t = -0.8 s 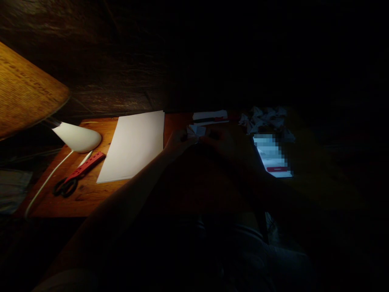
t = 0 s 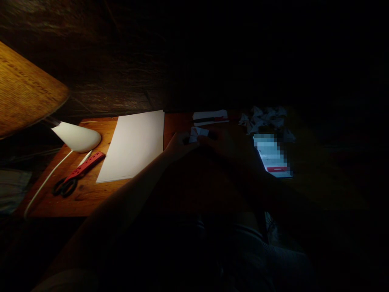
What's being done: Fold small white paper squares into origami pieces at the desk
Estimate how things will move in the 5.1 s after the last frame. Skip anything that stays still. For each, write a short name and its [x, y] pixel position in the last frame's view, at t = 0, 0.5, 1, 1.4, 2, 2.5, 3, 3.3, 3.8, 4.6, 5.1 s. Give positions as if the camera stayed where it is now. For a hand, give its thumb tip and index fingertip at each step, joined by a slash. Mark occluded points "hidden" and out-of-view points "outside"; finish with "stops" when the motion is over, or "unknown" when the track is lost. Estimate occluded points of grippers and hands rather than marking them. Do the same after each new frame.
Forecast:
left hand: [200, 145]/[195, 144] [199, 143]/[195, 141] [201, 139]/[198, 139] [200, 137]/[197, 137] [201, 139]/[196, 138] [201, 139]/[193, 142] [199, 141]/[193, 142] [199, 141]/[194, 142] [199, 141]/[194, 141] [198, 135]/[195, 137] [196, 134]/[192, 138]

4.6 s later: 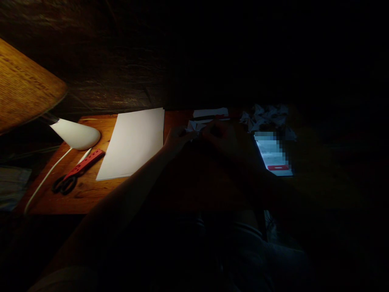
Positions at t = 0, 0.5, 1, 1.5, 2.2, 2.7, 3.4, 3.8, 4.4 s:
right hand: [202, 131]/[205, 135] [200, 133]/[201, 133] [201, 134]/[199, 132] [201, 133]/[201, 131] [201, 135]/[201, 134] [200, 138]/[194, 136] [200, 133]/[195, 133] [206, 127]/[204, 127] [202, 130]/[204, 139]

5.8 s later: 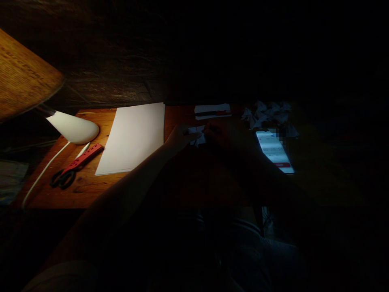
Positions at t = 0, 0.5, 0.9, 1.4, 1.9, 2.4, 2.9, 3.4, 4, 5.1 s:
right hand: [206, 131]/[205, 134] [202, 133]/[203, 136] [197, 132]/[204, 138] [199, 132]/[204, 137] [199, 131]/[206, 137] [200, 135]/[204, 137] [201, 137]/[205, 138] [201, 132]/[206, 136] [200, 132]/[205, 135] [197, 133]/[205, 136]

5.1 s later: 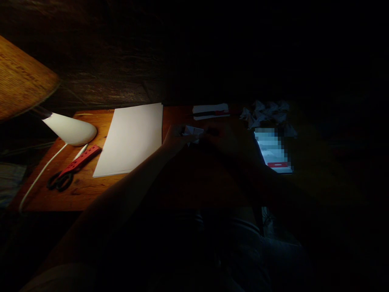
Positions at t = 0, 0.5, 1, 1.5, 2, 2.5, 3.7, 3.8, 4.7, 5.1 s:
right hand: [195, 134]/[203, 137] [201, 130]/[207, 135] [200, 132]/[205, 135] [194, 134]/[202, 138] [194, 133]/[202, 137] [196, 133]/[205, 138] [196, 133]/[201, 129] [197, 133]/[201, 128] [199, 131]/[200, 131] [201, 130]/[198, 129]

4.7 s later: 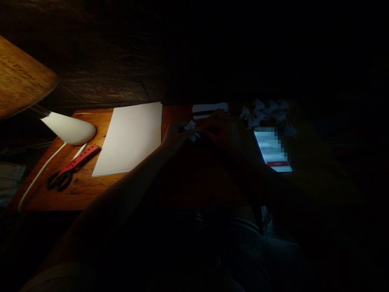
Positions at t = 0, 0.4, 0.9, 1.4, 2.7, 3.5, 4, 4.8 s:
left hand: [196, 131]/[192, 132] [197, 131]/[194, 132] [198, 133]/[195, 133] [200, 135]/[197, 135] [198, 133]/[196, 136] [201, 137]/[198, 139] [199, 138]/[196, 139] [200, 140]/[196, 141]
right hand: [198, 130]/[200, 130] [200, 129]/[198, 128] [203, 128]/[198, 131] [202, 128]/[202, 130] [198, 126]/[200, 135] stops

